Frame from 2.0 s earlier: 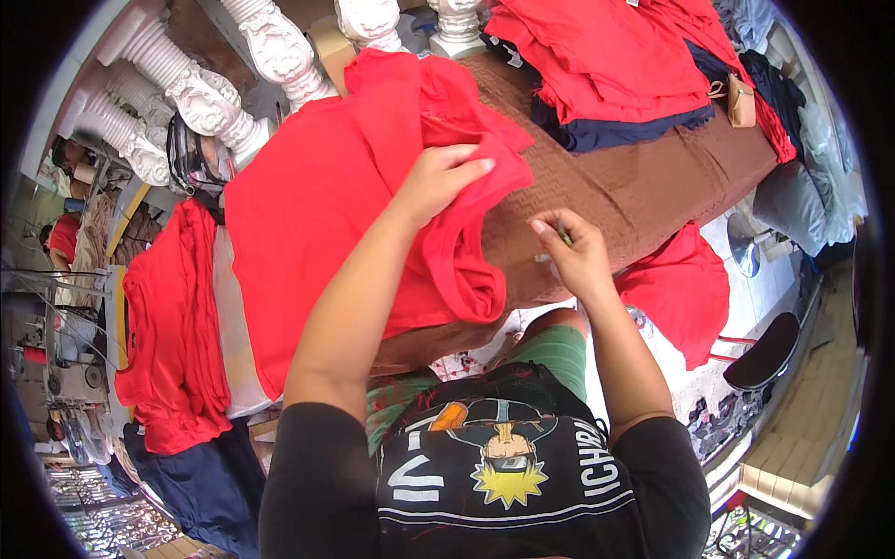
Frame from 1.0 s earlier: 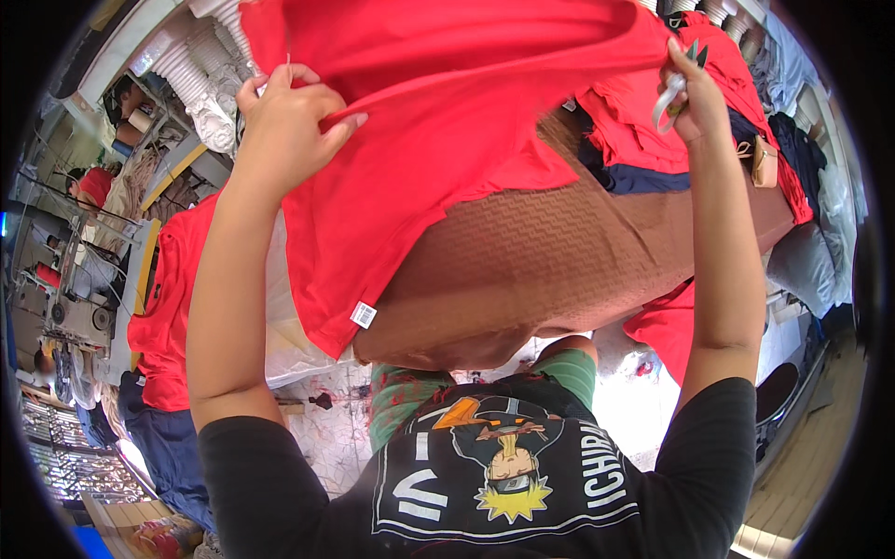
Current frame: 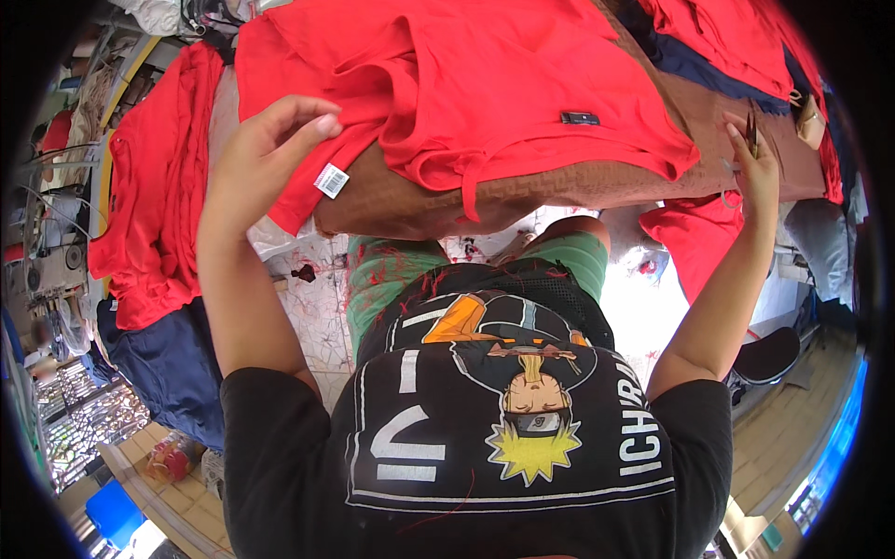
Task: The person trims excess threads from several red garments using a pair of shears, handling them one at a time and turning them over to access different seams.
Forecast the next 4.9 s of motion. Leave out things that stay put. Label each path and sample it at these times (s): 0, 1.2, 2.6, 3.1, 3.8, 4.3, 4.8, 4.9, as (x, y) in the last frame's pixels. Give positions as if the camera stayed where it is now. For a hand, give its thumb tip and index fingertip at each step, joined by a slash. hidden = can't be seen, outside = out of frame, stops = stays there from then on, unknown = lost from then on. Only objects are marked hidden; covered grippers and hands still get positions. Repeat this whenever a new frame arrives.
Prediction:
red sleeveless shirt with logo: (447, 105) (475, 90) (481, 75) (472, 77) (456, 86) (454, 87) (470, 88) (467, 87)
small thread shears: (752, 134) (610, 134) (610, 163) (620, 102) (587, 109) (573, 112) (605, 121) (606, 121)
left hand: (337, 131)/(344, 118) (560, 154)/(559, 126) (530, 141)/(536, 130) (472, 91)/(464, 71) (540, 89)/(536, 86) (553, 84)/(550, 87) (539, 165)/(540, 151) (540, 160)/(540, 149)
right hand: (726, 129)/(722, 118) (593, 132)/(599, 117) (606, 166)/(607, 144) (594, 103)/(603, 99) (568, 105)/(573, 99) (566, 115)/(571, 106) (594, 123)/(602, 108) (595, 124)/(604, 108)

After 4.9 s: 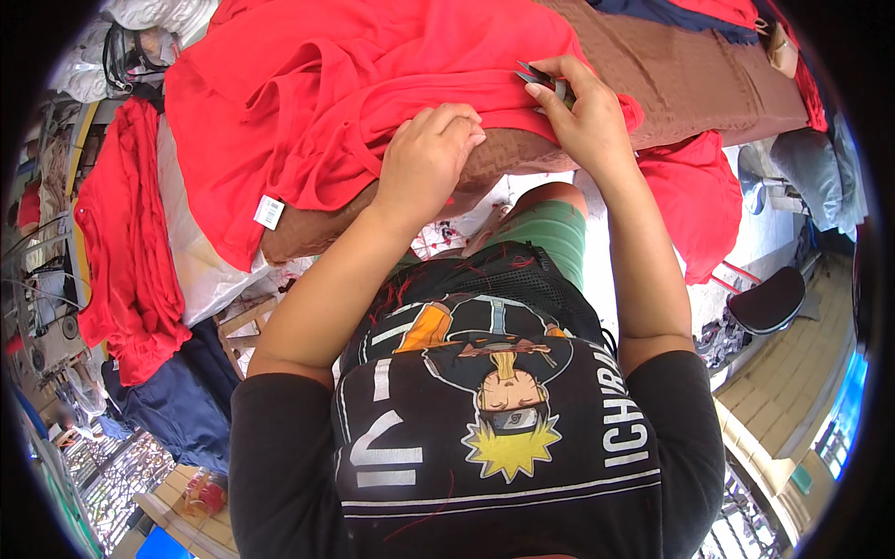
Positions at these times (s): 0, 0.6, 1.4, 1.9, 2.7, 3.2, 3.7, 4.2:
red sleeveless shirt with logo: (378, 84) (362, 96) (340, 99) (326, 104) (325, 116) (329, 101) (332, 69) (337, 61)
small thread shears: (545, 81) (567, 71) (457, 135) (375, 148) (481, 99) (509, 65) (713, 30) (535, 58)
left hand: (478, 140)/(476, 128) (244, 386)/(259, 354) (332, 137)/(322, 124) (308, 145)/(308, 137) (282, 180)/(281, 170) (308, 177)/(297, 160) (565, 293)/(592, 250) (275, 70)/(287, 36)
right hand: (533, 87)/(541, 67) (548, 74)/(553, 57) (432, 142)/(434, 126) (351, 165)/(350, 141) (451, 105)/(445, 86) (495, 58)/(499, 46) (696, 18)/(701, 9) (527, 60)/(529, 36)

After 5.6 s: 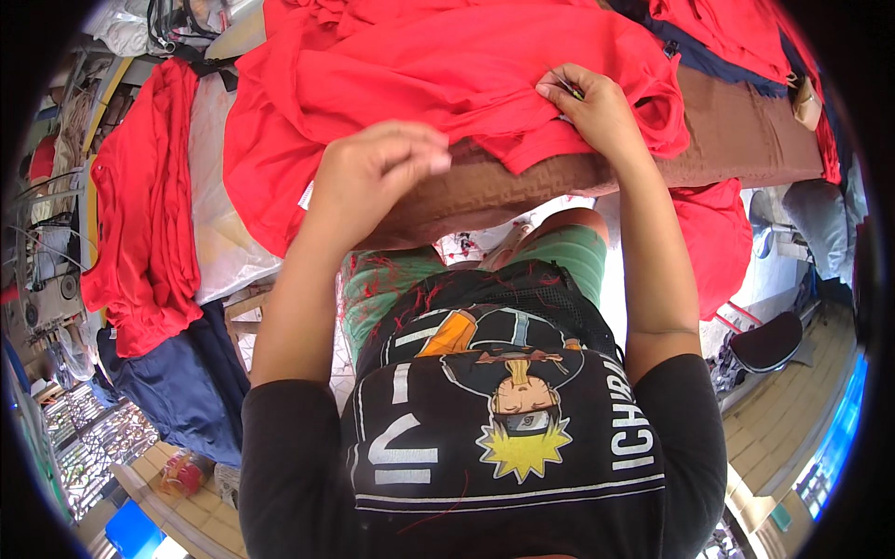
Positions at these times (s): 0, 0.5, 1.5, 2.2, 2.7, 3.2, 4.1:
red sleeveless shirt with logo: (434, 98) (449, 81) (437, 58) (436, 65) stops
small thread shears: (569, 89) (581, 136) (550, 110) (543, 132) (581, 120) (546, 126) (545, 148)
left hand: (434, 171)/(436, 163) (501, 145)/(496, 123) (488, 120)/(492, 105) (489, 140)/(489, 118) (473, 107)/(472, 103) (403, 195)/(400, 160) (479, 145)/(475, 112)
right hand: (542, 84)/(548, 80) (559, 134)/(559, 121) (514, 119)/(500, 112) (501, 142)/(506, 137) (531, 126)/(524, 118) (504, 132)/(507, 127) (505, 147)/(509, 133)

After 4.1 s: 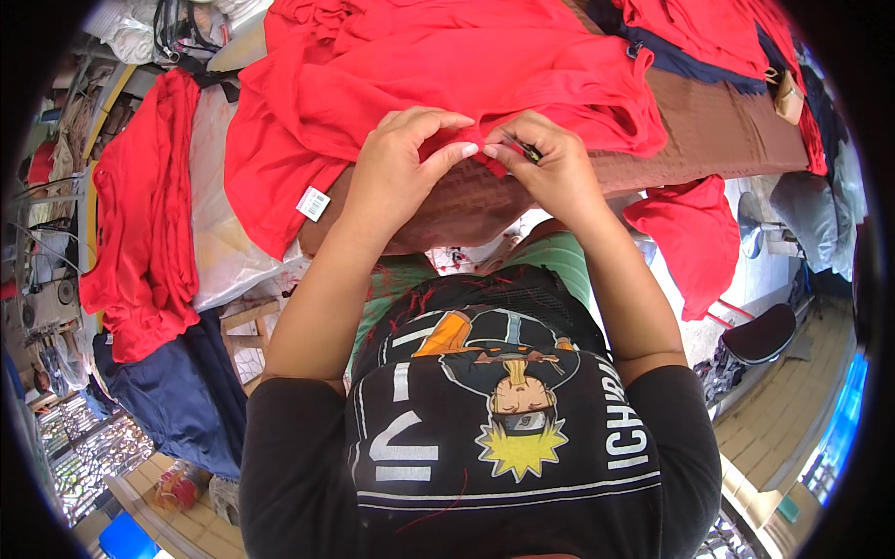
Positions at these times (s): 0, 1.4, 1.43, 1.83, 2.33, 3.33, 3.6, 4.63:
red sleeveless shirt with logo: (427, 77) (425, 83) (425, 83) (426, 86) (425, 91) (430, 89) (430, 87) (419, 114)
small thread shears: (527, 151) (521, 161) (520, 162) (520, 156) (526, 173) (539, 159) (521, 165) (549, 147)
left hand: (465, 150)/(461, 120) (481, 140)/(477, 135) (481, 140)/(477, 135) (489, 147)/(481, 144) (457, 181)/(453, 157) (476, 138)/(475, 138) (479, 135)/(475, 137) (377, 191)/(370, 192)
right hand: (490, 151)/(493, 139) (518, 175)/(517, 152) (518, 175)/(516, 153) (520, 170)/(518, 151) (499, 184)/(504, 160) (522, 174)/(534, 146) (516, 179)/(528, 156) (536, 161)/(541, 136)

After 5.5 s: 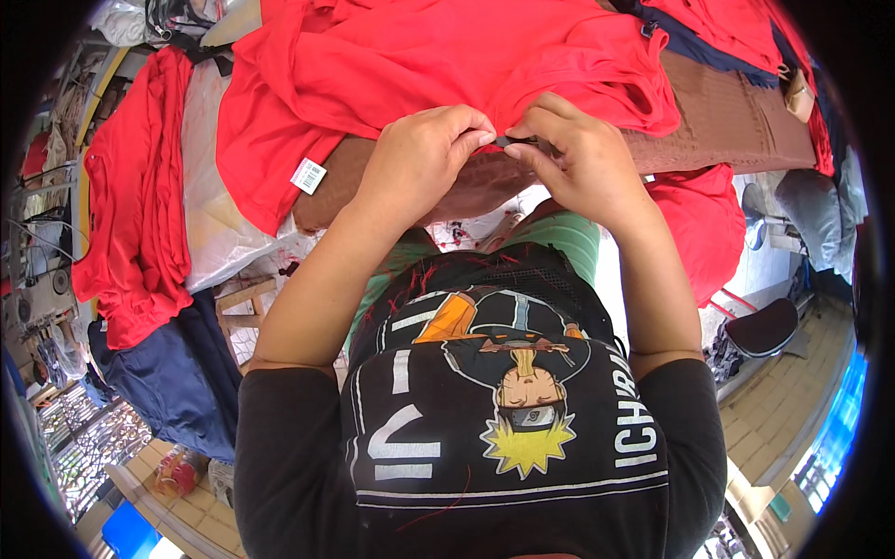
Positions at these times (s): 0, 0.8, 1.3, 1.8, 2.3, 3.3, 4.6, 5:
red sleeveless shirt with logo: (434, 63) (417, 66) (409, 88) (410, 91) (413, 91) (414, 88) (408, 53) (408, 49)
small thread shears: (523, 143) (535, 135) (519, 155) (500, 175) (487, 178) (485, 178) (485, 97) (477, 95)
left hand: (486, 138)/(482, 126) (436, 145)/(432, 134) (444, 216)/(443, 202) (457, 228)/(458, 218) (461, 232)/(466, 221) (476, 236)/(481, 231) (383, 47)/(404, 40) (388, 46)/(412, 38)
right hand: (519, 150)/(525, 133) (533, 146)/(522, 121) (513, 170)/(516, 139) (505, 185)/(505, 169) (497, 190)/(498, 172) (493, 188)/(493, 172) (476, 109)/(479, 85) (470, 109)/(479, 86)

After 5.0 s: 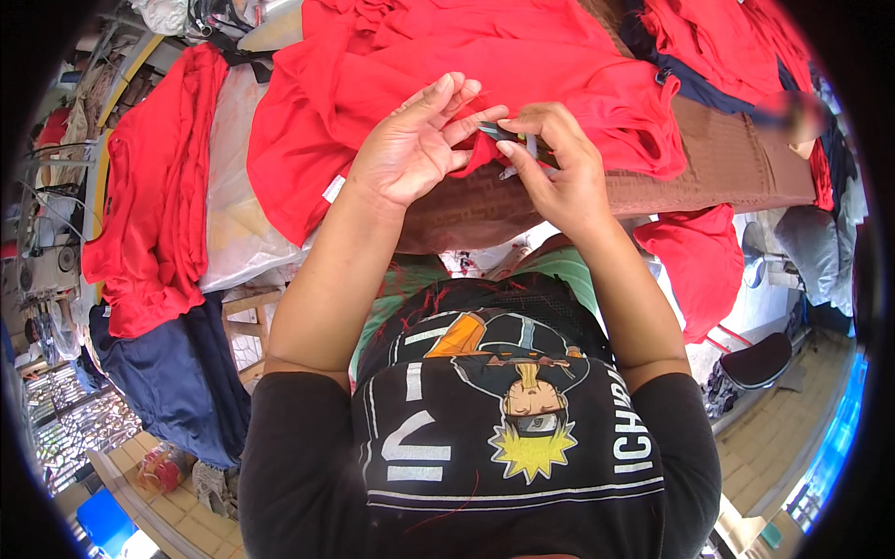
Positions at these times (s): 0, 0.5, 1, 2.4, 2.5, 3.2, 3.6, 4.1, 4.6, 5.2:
red sleeveless shirt with logo: (454, 87) (457, 125) (457, 125) (465, 106) (469, 99) (475, 116) (475, 116) (513, 68) (444, 98) (439, 99)
small thread shears: (509, 136) (624, 131) (719, 328) (528, 185) (546, 173) (642, 168) (644, 178) (684, 181) (671, 135) (657, 99)
left hand: (434, 80)/(457, 76) (380, 233)/(441, 204) (408, 147)/(424, 82) (482, 176)/(487, 155) (472, 153)/(472, 135) (435, 279)/(436, 270) (424, 302)/(431, 273) outside outside (412, 123)/(418, 104)
right hand: (502, 147)/(512, 127) (606, 125)/(614, 106) (704, 363)/(675, 354) (511, 196)/(522, 182) (529, 182)/(540, 168) (612, 164)/(628, 155) (616, 177)/(633, 165) (659, 178)/(668, 166) (706, 511)/(689, 515) (627, 110)/(642, 94)

